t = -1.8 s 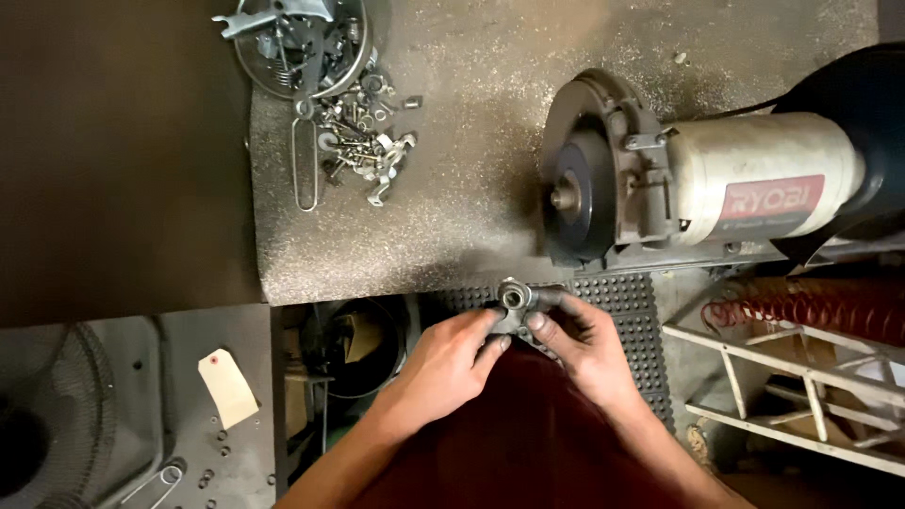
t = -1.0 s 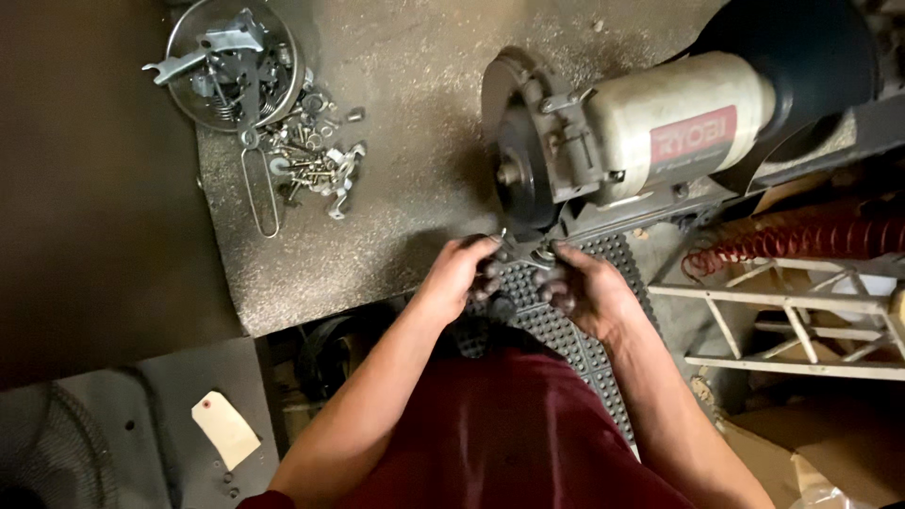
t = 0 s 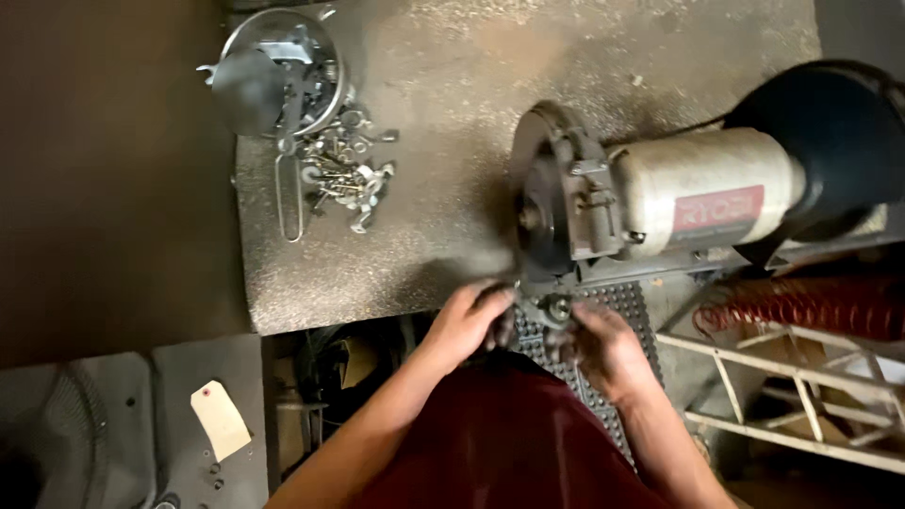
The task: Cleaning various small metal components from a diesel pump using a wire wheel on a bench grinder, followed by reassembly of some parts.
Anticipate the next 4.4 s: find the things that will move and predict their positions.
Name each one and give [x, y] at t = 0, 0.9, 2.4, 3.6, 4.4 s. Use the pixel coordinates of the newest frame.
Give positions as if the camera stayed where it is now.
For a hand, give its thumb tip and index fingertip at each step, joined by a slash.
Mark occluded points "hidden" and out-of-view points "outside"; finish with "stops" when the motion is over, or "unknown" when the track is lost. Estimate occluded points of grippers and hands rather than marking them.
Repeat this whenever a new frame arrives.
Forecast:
flat metal lever with pivot hole: [536, 310] [376, 301] [374, 312] [383, 300] [393, 305]
round metal bushing with coil spring: [557, 307] [398, 285] hidden hidden [403, 313]
left hand: [516, 288]/[516, 316] [345, 309]/[354, 306] [364, 337]/[369, 324] [360, 257]/[380, 269] [375, 248]/[394, 268]
right hand: [573, 305]/[563, 314] [406, 291]/[408, 259] [383, 341]/[391, 322] [400, 339]/[398, 310] [400, 337]/[398, 312]

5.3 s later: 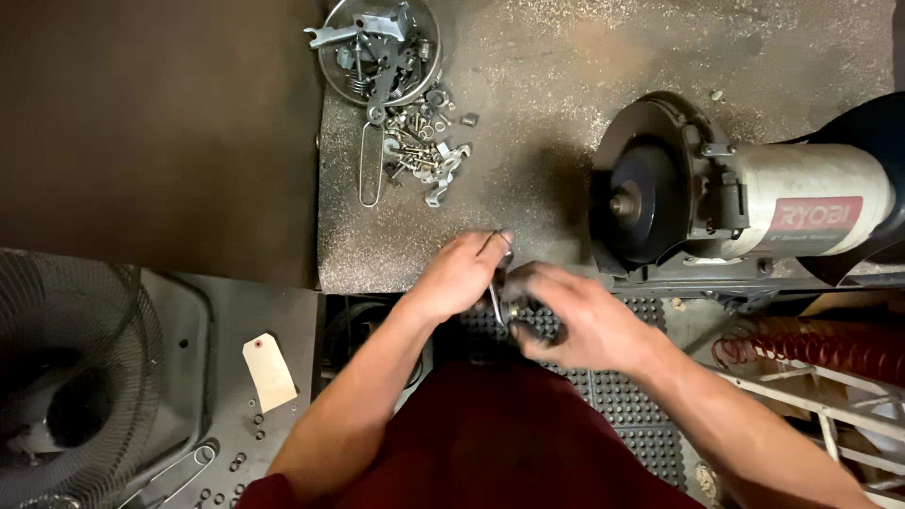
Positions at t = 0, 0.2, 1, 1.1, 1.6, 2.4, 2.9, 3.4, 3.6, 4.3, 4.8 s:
flat metal lever with pivot hole: [496, 298] [494, 300] [500, 299] [501, 299] [487, 261] [522, 261] [536, 279] [536, 256] [540, 269] [538, 237] [532, 224]
round metal bushing with coil spring: [515, 305] [514, 307] [518, 305] [520, 303] [512, 251] [511, 244] [517, 255] [525, 237] [518, 244] [517, 226] [511, 220]
left hand: [505, 234]/[507, 266] [502, 232]/[503, 269] [514, 239]/[520, 266] [496, 231]/[505, 264] [430, 223]/[467, 249] [509, 264]/[513, 228] [512, 272]/[517, 243] [518, 253]/[521, 223] [510, 262]/[514, 234] [518, 247]/[516, 220] [518, 239]/[510, 208]
right hand: [514, 335]/[504, 295] [513, 332]/[509, 298] [517, 329]/[524, 303] [519, 326]/[528, 302] [505, 292]/[522, 251] [523, 269]/[504, 259] [539, 259]/[524, 283] [536, 261]/[518, 243] [546, 245]/[536, 269] [543, 247]/[540, 249] [542, 238]/[551, 245]

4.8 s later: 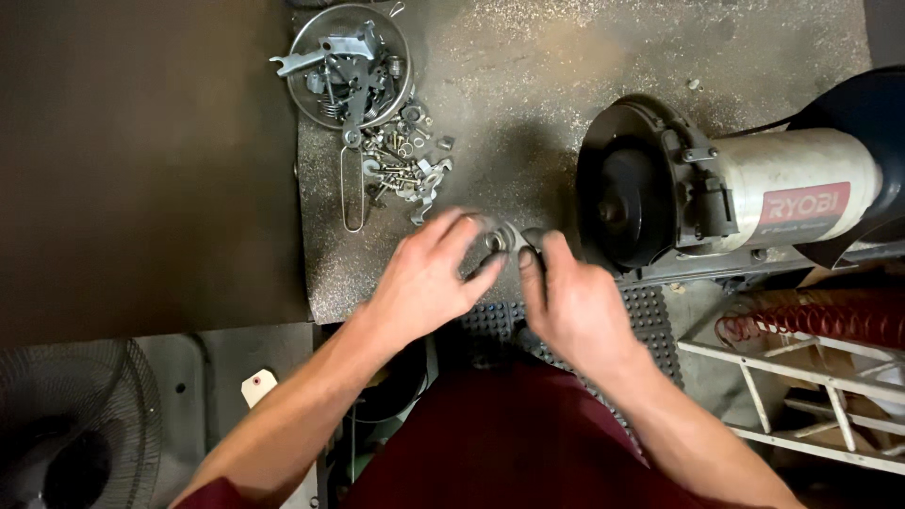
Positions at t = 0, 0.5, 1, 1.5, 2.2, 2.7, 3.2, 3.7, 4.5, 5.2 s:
flat metal lever with pivot hole: [518, 245] [515, 253] [515, 277] [506, 269] [521, 284] [510, 273] [496, 282] [501, 275] [509, 247] [533, 260]
round metal bushing with coil spring: [496, 242] [494, 256] [501, 284] [490, 272] [502, 296] [496, 276] hidden hidden [475, 243] [392, 202]
left hand: [505, 261]/[494, 230] [490, 276]/[491, 246] [489, 303]/[493, 277] [479, 298]/[485, 266] [492, 313]/[494, 290] [494, 304]/[484, 281] [481, 306]/[472, 272] [485, 299]/[487, 266] [493, 249]/[455, 256] [416, 236]/[401, 217]
right hand: [529, 258]/[539, 264] [525, 262]/[534, 275] [528, 278]/[530, 290] [506, 285]/[523, 305] [514, 269]/[540, 295] [521, 273]/[526, 303] [507, 285]/[506, 304] [511, 277]/[512, 298] [502, 250]/[502, 247] [538, 269]/[520, 254]

